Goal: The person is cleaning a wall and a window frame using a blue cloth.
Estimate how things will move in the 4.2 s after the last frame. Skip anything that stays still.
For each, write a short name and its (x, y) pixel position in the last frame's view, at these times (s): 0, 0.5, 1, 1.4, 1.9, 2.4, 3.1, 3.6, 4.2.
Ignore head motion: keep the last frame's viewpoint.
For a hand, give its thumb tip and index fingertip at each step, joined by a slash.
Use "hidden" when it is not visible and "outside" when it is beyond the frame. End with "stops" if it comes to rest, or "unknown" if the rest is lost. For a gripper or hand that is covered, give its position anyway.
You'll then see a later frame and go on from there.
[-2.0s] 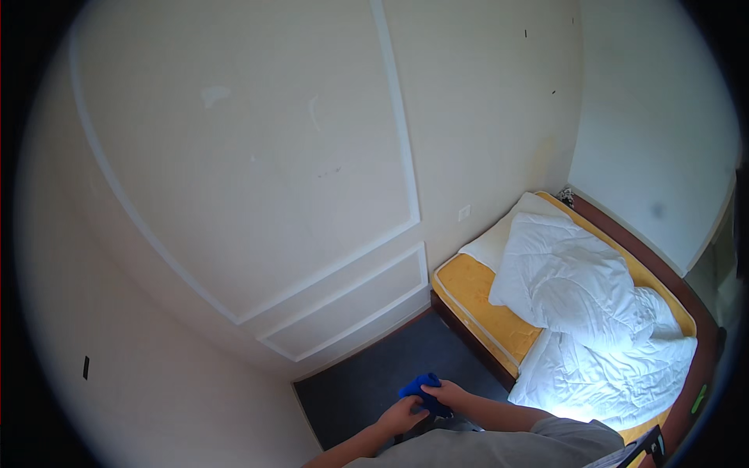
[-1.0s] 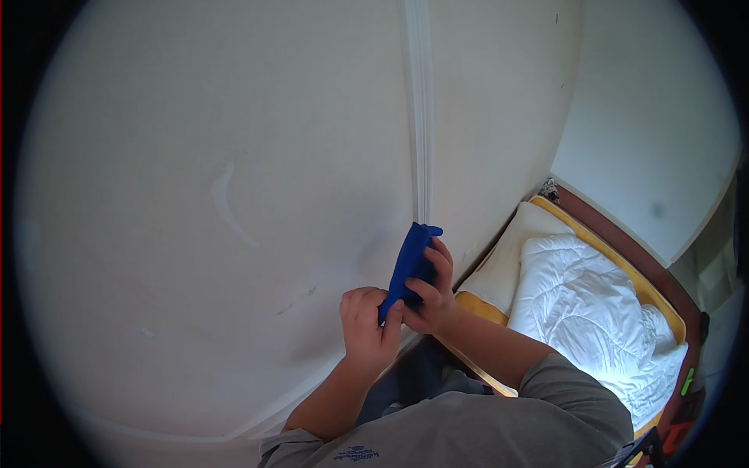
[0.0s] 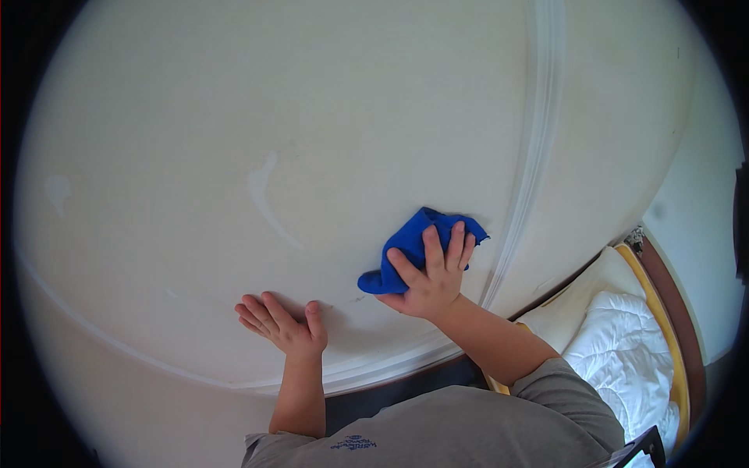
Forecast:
blue cloth: (421, 247) (363, 275) (444, 237) (463, 231) (453, 217) (438, 234) (398, 259) (406, 269) (432, 256)
left hand: (309, 307)/(262, 292) (306, 307)/(260, 290) (331, 295)/(281, 280) (325, 296)/(275, 282) (318, 304)/(273, 283) (317, 298)/(273, 281) (329, 303)/(298, 276) (322, 301)/(286, 281) (311, 302)/(272, 288)
right hand: (377, 285)/(388, 246) (327, 305)/(336, 271) (400, 259)/(442, 218) (424, 257)/(450, 216) (404, 242)/(448, 200) (396, 251)/(440, 217) (371, 264)/(399, 221) (375, 276)/(396, 236) (395, 274)/(425, 237)

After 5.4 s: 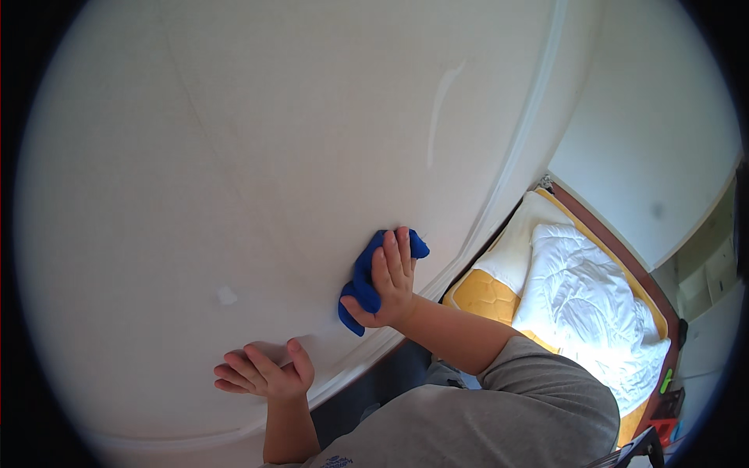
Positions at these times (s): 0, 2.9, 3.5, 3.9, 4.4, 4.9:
blue cloth: (376, 273) (416, 242) (445, 216) (417, 243) (441, 230) (470, 209)
left hand: (287, 345)/(242, 346) (279, 353)/(234, 359) (271, 359)/(230, 371) (273, 358)/(231, 370) (352, 302)/(320, 307) (360, 302)/(325, 303)
right hand: (347, 293)/(377, 243) (396, 246)/(432, 200) (421, 228)/(447, 187) (394, 273)/(403, 238) (414, 251)/(434, 211) (460, 209)/(485, 181)

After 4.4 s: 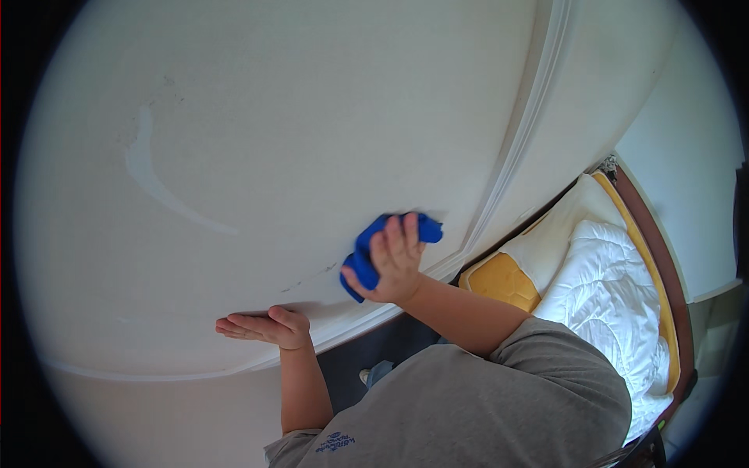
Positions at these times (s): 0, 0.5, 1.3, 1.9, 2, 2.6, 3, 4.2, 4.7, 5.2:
blue cloth: (382, 249) (433, 226) (385, 263) (393, 249) (372, 250) (316, 278) (282, 291) (296, 283) (281, 295) (280, 293)
left hand: (271, 310)/(227, 316) (284, 309)/(237, 311) (285, 304)/(239, 309) (284, 301)/(239, 307) (284, 304)/(240, 310) (248, 318)/(210, 316) unknown
right hand: (347, 267)/(367, 229) (416, 225)/(465, 188) (362, 270)/(387, 242) (365, 270)/(369, 246) (346, 274)/(343, 251) (301, 288)/(295, 267) (271, 293)/(271, 271) (271, 304)/(280, 268) (302, 346)/(274, 300) (349, 290)/(333, 273)

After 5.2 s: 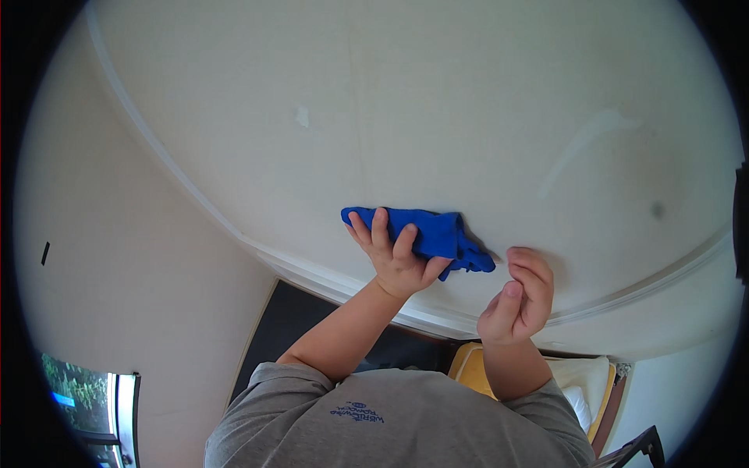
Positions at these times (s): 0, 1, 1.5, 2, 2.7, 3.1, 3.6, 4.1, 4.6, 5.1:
blue cloth: (420, 235) (310, 216) (369, 216) (399, 229) (375, 244) (344, 238) (345, 242) (398, 253) (406, 237) (299, 217)
left hand: (449, 258)/(414, 222) (335, 236)/(295, 201) (412, 243)/(360, 204) (443, 255)/(402, 210) (409, 259)/(370, 225) (375, 251)/(321, 220) (378, 259)/(341, 226) (431, 274)/(387, 238) (445, 250)/(368, 214) (316, 221)/(261, 195)
right hand: (489, 285)/(498, 264) (426, 241)/(459, 217) (499, 245)/(536, 222) (465, 244)/(488, 213) (481, 242)/(509, 214) (493, 241)/(527, 215) (498, 239)/(532, 213) (469, 245)/(490, 215) (461, 254)/(469, 224) (470, 252)/(476, 228)

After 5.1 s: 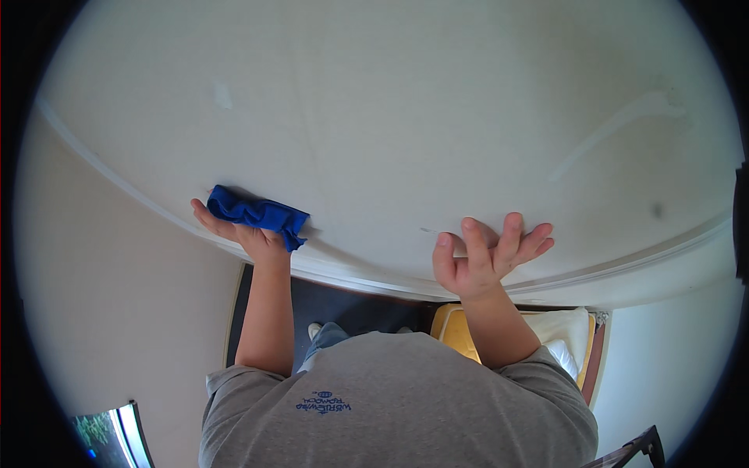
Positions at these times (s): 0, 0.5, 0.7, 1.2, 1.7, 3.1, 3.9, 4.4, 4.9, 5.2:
blue cloth: (256, 214) (306, 215) (271, 207) (295, 202) (271, 207) (255, 198) (179, 185) (201, 191) (268, 213) (229, 209)
left hand: (275, 218)/(211, 195) (356, 235)/(315, 200) (309, 226)/(267, 185) (320, 218)/(316, 188) (323, 225)/(310, 192) (307, 203)/(266, 170) (208, 184)/(165, 166) (235, 201)/(200, 168) (316, 225)/(276, 196) (257, 208)/(211, 192)
right hand: (452, 239)/(460, 215) (423, 225)/(454, 200) (412, 229)/(443, 204) (412, 224)/(448, 198) (409, 225)/(441, 200) (404, 231)/(401, 207) (304, 206)/(307, 175) (309, 206)/(314, 178) (311, 221)/(304, 192) (345, 221)/(334, 196)

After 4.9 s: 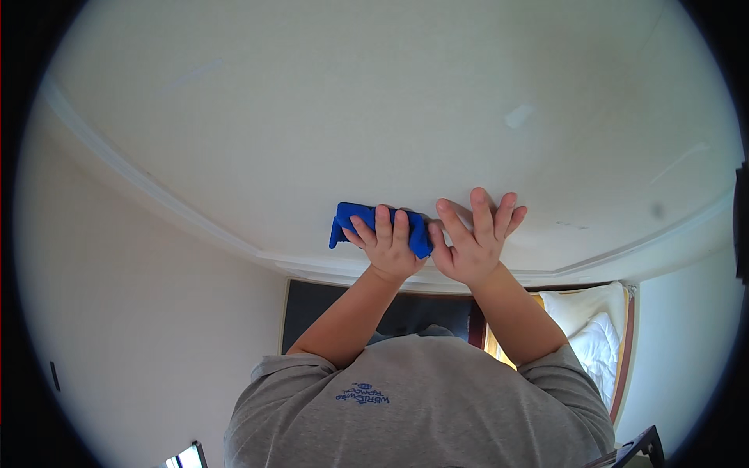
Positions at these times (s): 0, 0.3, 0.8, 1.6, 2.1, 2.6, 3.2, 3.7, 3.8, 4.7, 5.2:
blue cloth: (380, 228) (336, 229) (315, 238) (299, 234) (237, 218) (223, 215) (211, 216) (207, 207) (207, 210) (300, 215) (338, 217)
left hand: (426, 234)/(398, 209) (367, 224)/(314, 212) (334, 228)/(289, 219) (330, 232)/(287, 222) (275, 217)/(228, 203) (258, 210)/(213, 195) (230, 208)/(189, 197) (229, 202)/(186, 186) (221, 200)/(183, 188) (335, 215)/(286, 191) (371, 219)/(323, 191)
right hand: (442, 230)/(442, 203) (472, 227)/(477, 204) (475, 229)/(470, 209) (412, 233)/(415, 211) (352, 220)/(353, 198) (352, 221)/(349, 197) (338, 227)/(326, 205) (354, 221)/(354, 195) (354, 216)/(356, 192) (390, 224)/(387, 202) (403, 229)/(394, 205)

